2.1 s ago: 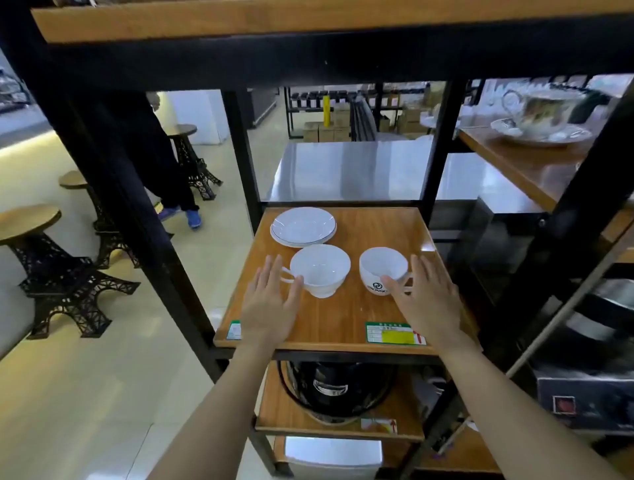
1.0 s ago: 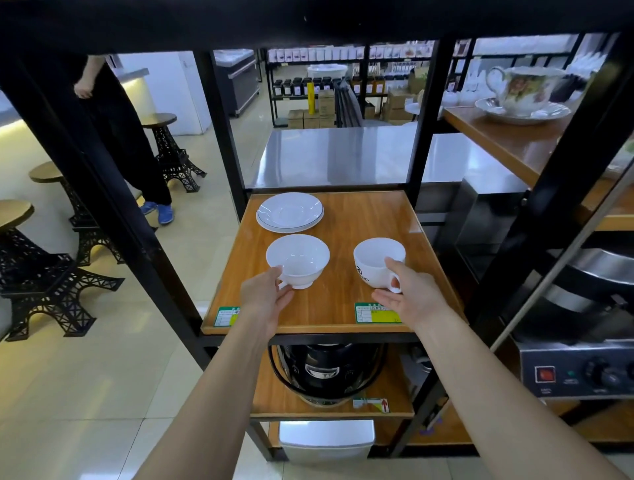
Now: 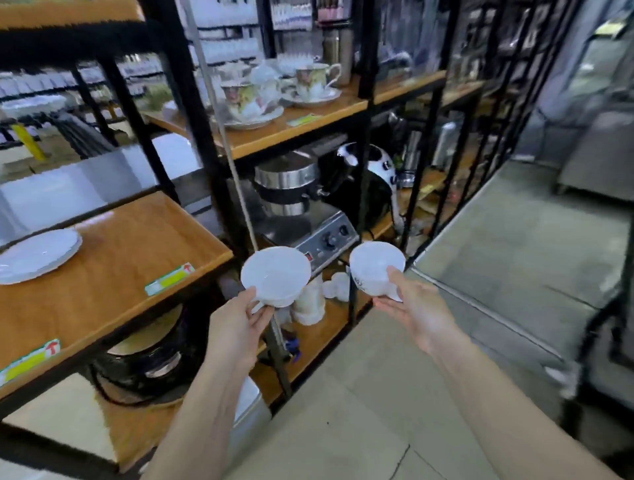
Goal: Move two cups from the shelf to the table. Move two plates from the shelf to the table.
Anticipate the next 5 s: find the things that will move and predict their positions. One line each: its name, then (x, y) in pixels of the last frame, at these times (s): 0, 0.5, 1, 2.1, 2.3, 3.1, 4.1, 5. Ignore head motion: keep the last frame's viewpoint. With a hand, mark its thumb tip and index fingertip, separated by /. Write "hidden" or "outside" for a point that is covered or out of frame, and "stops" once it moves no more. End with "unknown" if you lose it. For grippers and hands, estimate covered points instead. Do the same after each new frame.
wide plain white cup: (275, 275) outside outside outside outside outside stops
white cup with black logo: (376, 267) outside outside outside outside outside stops
left hand: (258, 291)/(254, 288) (624, 308)/(633, 307) outside outside outside outside (362, 294)/(310, 278) (55, 287)/(7, 294)
right hand: (386, 268)/(384, 284) outside outside outside outside outside (404, 270)/(399, 214) (108, 264)/(114, 220)

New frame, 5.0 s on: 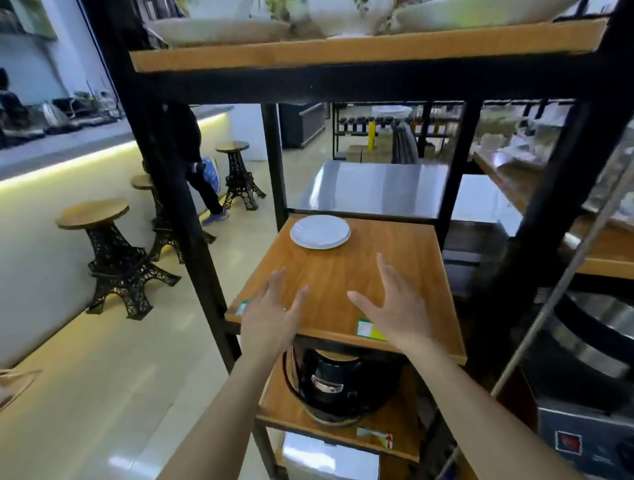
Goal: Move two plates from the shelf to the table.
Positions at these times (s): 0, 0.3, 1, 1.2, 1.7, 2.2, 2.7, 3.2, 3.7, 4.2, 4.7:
white plate with dark rim: (320, 231) (320, 231) (320, 231) (321, 232) (320, 235) (326, 270) (357, 375) outside hidden hidden hidden
left hand: (306, 282)/(283, 262) (301, 242)/(285, 230) (306, 236)/(292, 223) (309, 238)/(293, 227) (312, 230)/(300, 230) (317, 263)/(294, 255) (343, 366)/(313, 343) outside unknown
right hand: (349, 288)/(381, 249) (334, 245)/(365, 221) (329, 232)/(350, 233) (329, 235)/(350, 232) (326, 242)/(350, 227) (333, 268)/(358, 253) (374, 372)/(399, 353) outside unknown

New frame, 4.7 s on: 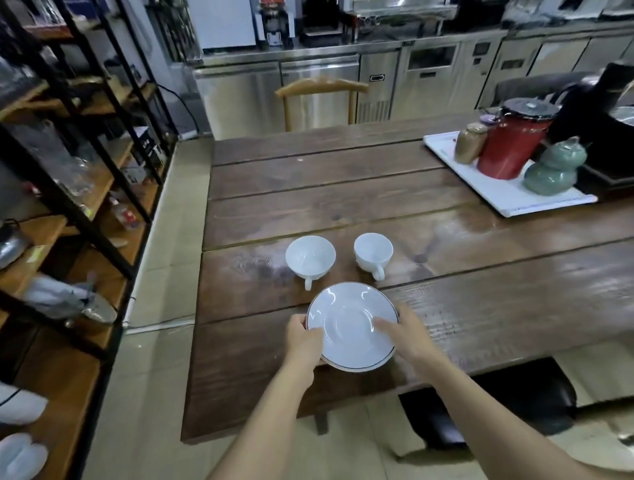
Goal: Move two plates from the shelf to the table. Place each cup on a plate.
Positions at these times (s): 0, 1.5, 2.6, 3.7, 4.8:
white cup with black logo: (373, 252) (373, 252) (373, 252) (373, 252) (451, 248)
white plate with dark rim: (353, 326) (352, 312) (452, 281) stops
left hand: (318, 330)/(319, 320) (315, 325)/(317, 319) (425, 293)/(432, 286) (385, 263)/(350, 232) (457, 277)/(446, 239)
right hand: (374, 321)/(377, 312) (374, 308)/(389, 310) (479, 285)/(482, 279) (384, 271)/(390, 224) (446, 267)/(449, 240)

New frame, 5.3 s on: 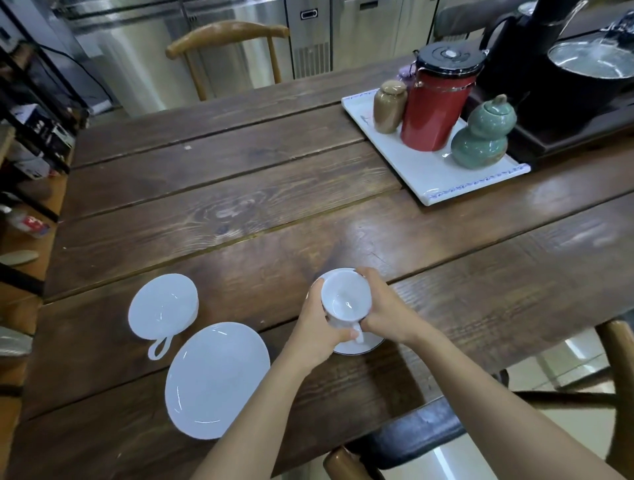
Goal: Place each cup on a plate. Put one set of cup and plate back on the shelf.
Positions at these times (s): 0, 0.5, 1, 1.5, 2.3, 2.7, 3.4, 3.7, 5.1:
wide plain white cup: (163, 308) (163, 308) (163, 308) (163, 308) (162, 313) (192, 357) (200, 374) (207, 371) outside
plain white plate: (216, 379) (216, 379) (216, 379) (216, 379) (216, 379) (216, 379) (216, 379) (216, 379) outside
left hand: (357, 331)/(347, 281) (359, 334)/(340, 282) (247, 302)/(228, 274) (153, 327)/(118, 295) (163, 340)/(147, 300) (184, 395)/(174, 342) (195, 416)/(181, 360) (170, 374)/(169, 356) outside
right hand: (336, 324)/(343, 277) (350, 327)/(347, 269) (321, 288)/(322, 236) (187, 333)/(192, 263) (159, 349)/(155, 290) (200, 393)/(198, 325) (207, 410)/(192, 343) (239, 371)/(244, 328) outside

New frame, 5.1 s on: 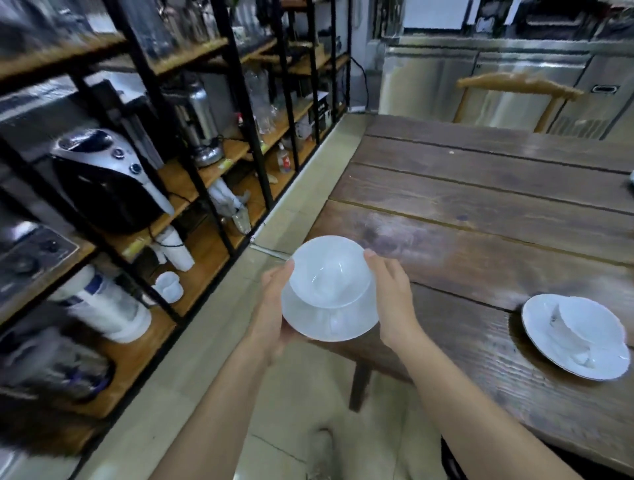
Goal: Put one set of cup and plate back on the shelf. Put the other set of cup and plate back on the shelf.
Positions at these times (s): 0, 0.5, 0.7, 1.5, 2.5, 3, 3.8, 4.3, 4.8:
wide plain white cup: (330, 272) (10, 333) outside outside outside outside outside stops
plain white plate: (332, 298) (37, 361) outside outside outside outside outside stops
left hand: (296, 263)/(299, 266) outside outside outside outside outside outside outside outside/(8, 285)
right hand: (368, 251)/(365, 254) (59, 282)/(70, 294) outside outside outside outside outside outside (27, 354)/(94, 274)

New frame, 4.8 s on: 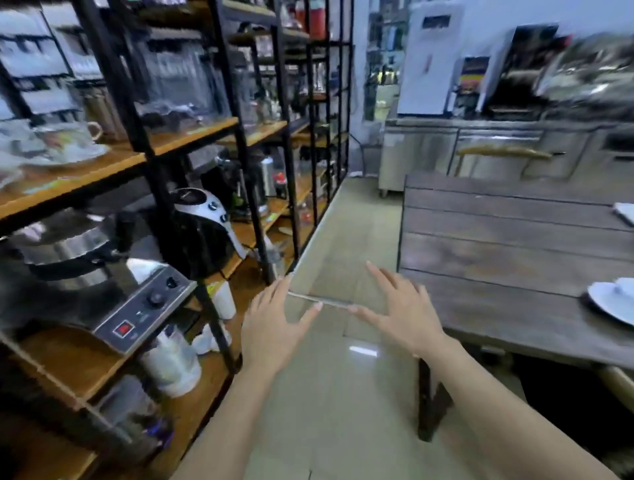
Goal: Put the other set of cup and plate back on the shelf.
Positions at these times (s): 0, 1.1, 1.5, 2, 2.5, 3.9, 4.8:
white cup with black logo: (625, 292) (625, 292) (625, 292) (632, 288) (554, 269) outside outside
white plate with dark rim: (614, 303) (614, 303) (614, 303) (623, 300) (548, 284) outside outside
left hand: (323, 301)/(292, 271) (632, 271)/(603, 254) (620, 276)/(579, 274) (622, 278)/(596, 282) (549, 261)/(520, 268) outside outside
right hand: (347, 303)/(364, 255) outside outside outside (576, 262)/(575, 272) outside outside

